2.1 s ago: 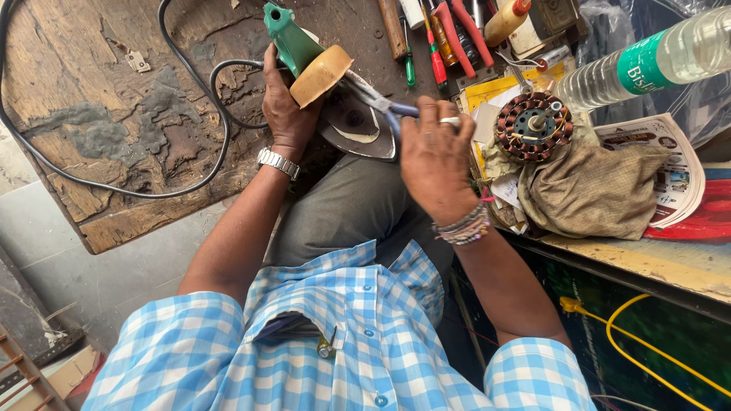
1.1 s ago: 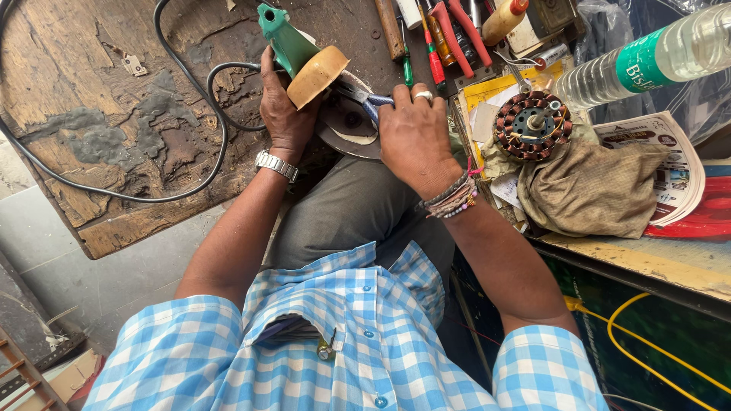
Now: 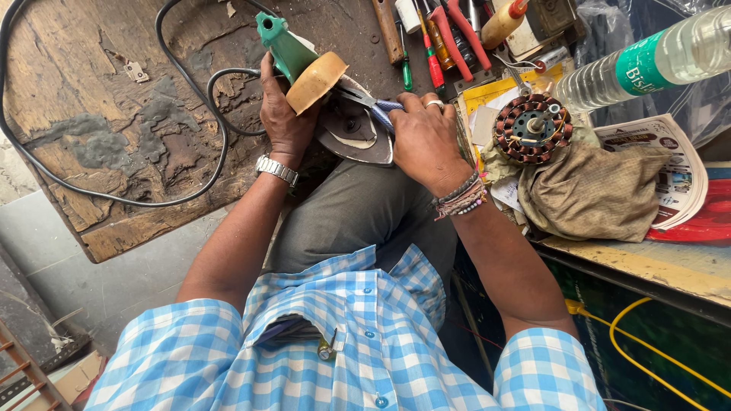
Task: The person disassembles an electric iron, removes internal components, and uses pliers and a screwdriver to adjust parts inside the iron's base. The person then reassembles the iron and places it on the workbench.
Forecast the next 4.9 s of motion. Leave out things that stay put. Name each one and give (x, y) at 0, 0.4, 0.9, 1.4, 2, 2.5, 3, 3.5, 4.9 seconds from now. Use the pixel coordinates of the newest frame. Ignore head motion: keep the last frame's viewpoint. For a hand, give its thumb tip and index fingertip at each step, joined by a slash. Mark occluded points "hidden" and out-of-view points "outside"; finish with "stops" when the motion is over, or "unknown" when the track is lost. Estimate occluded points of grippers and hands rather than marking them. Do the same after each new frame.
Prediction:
blue-handled long-nose pliers: (373, 105) (374, 104) (371, 104) (372, 102) (378, 102) (370, 109) (357, 110) (355, 111) (353, 116)
right hand: (400, 130)/(395, 123) (398, 129)/(393, 120) (399, 131)/(395, 120) (400, 122)/(395, 117) (407, 124)/(402, 116) (397, 138)/(402, 128) (376, 142)/(388, 127) (371, 144)/(384, 123) (375, 152)/(384, 141)

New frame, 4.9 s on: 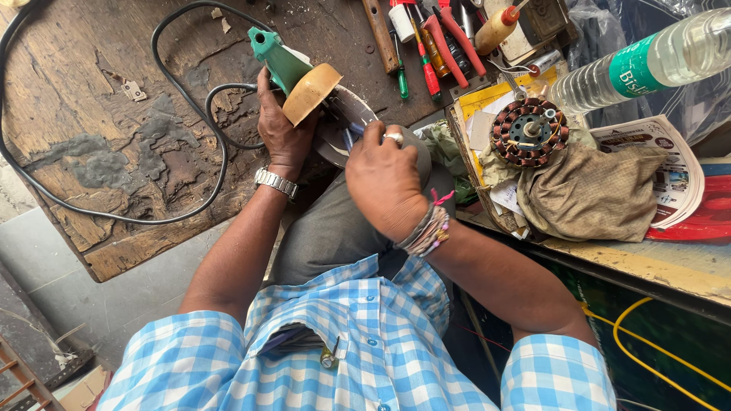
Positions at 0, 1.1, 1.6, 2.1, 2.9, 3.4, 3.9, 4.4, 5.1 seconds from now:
blue-handled long-nose pliers: (347, 127) (368, 117) (379, 112) (376, 121) (370, 118) (366, 118) (368, 118) (372, 116) (367, 128)
right hand: (370, 162)/(378, 151) (396, 152)/(388, 133) (384, 148)/(395, 127) (385, 147)/(392, 132) (377, 148)/(387, 131) (373, 148)/(384, 128) (373, 141)/(387, 125) (380, 123)/(397, 125) (393, 153)/(388, 136)

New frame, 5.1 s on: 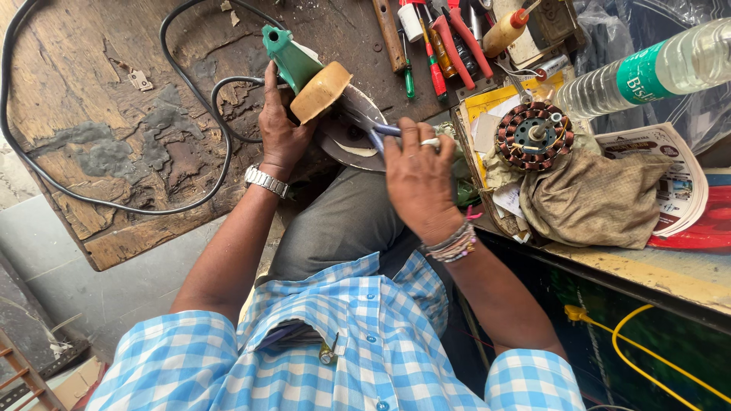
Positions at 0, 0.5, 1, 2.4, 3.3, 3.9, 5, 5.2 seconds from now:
blue-handled long-nose pliers: (372, 127) (357, 134) (349, 135) (346, 140) (371, 123) (379, 126) (347, 137) (347, 138)
right hand: (398, 152)/(393, 135) (381, 166)/(381, 144) (366, 173)/(369, 148) (362, 178)/(367, 147) (392, 153)/(393, 138) (403, 169)/(398, 139) (367, 173)/(365, 144) (367, 178)/(367, 145)

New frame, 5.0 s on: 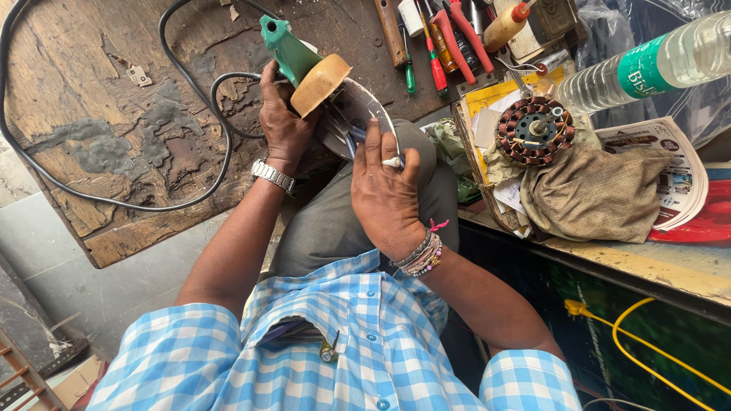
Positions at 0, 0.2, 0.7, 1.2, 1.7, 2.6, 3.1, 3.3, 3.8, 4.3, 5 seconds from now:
blue-handled long-nose pliers: (349, 131) (349, 133) (345, 136) (338, 141) (345, 133) (349, 133) (346, 134) (348, 130) (355, 129) (359, 123) (357, 121)
right hand: (370, 168)/(367, 138) (369, 173)/(370, 140) (365, 178)/(367, 141) (354, 180)/(361, 154) (367, 169)/(370, 158) (366, 168)/(368, 138) (366, 170)/(368, 143) (365, 167)/(369, 145) (377, 161)/(377, 145) (386, 162)/(383, 138) (385, 159)/(381, 138)

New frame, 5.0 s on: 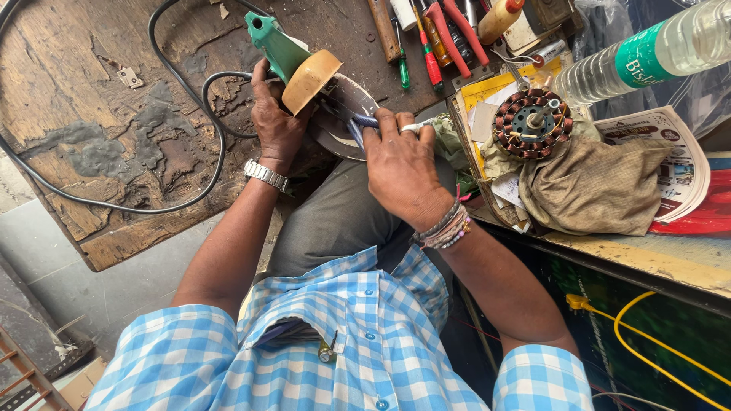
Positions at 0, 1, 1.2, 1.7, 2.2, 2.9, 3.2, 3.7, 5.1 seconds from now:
blue-handled long-nose pliers: (351, 118) (347, 123) (347, 123) (356, 116) (363, 111) (365, 108) (369, 107) (369, 105) (379, 100)
right hand: (380, 156)/(376, 135) (368, 163)/(369, 135) (369, 163)/(370, 138) (387, 143)/(377, 132) (397, 139)/(379, 115) (401, 147)/(381, 121) (407, 146)/(384, 115) (412, 145)/(388, 113) (414, 122)/(401, 111)

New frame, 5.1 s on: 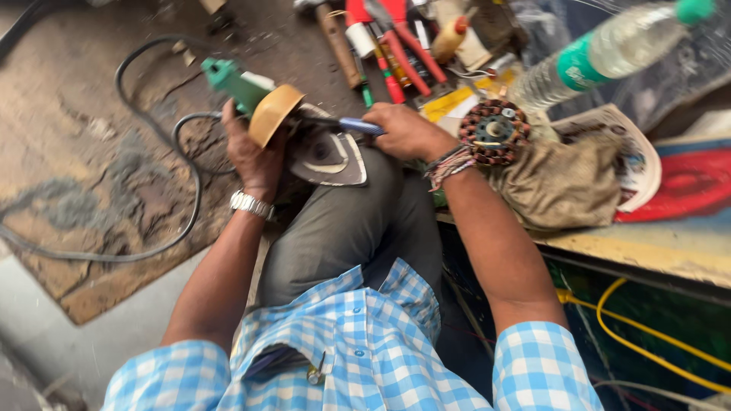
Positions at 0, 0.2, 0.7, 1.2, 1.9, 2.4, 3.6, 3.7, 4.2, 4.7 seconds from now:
electric iron with green handle: (279, 119) (278, 121) (281, 114) (286, 113) (278, 108) (268, 94) (238, 86) (236, 82) (227, 71) (230, 79)
blue-handled long-nose pliers: (342, 123) (355, 130) (360, 93) (317, 65) (317, 65) (317, 65) hidden hidden hidden hidden
black power cord: (183, 232) (183, 232) (183, 232) (183, 232) (185, 195) (194, 157) (90, 223) (96, 221) stops
left hand: (283, 122)/(232, 99) (285, 123)/(231, 102) (273, 145)/(228, 88) (244, 151)/(248, 154) (258, 119)/(257, 105) (225, 64)/(226, 44) (209, 19)/(195, 27) (207, 57)/(185, 38) (204, 94)/(183, 68) (233, 113)/(187, 73)
right hand: (378, 139)/(366, 131) (397, 152)/(377, 136) (373, 127)/(376, 109) (366, 155)/(367, 127) (312, 199)/(305, 180) (320, 149)/(317, 129) (273, 65)/(265, 27) (272, 68)/(265, 20) (267, 68)/(255, 14) (273, 79)/(254, 14)

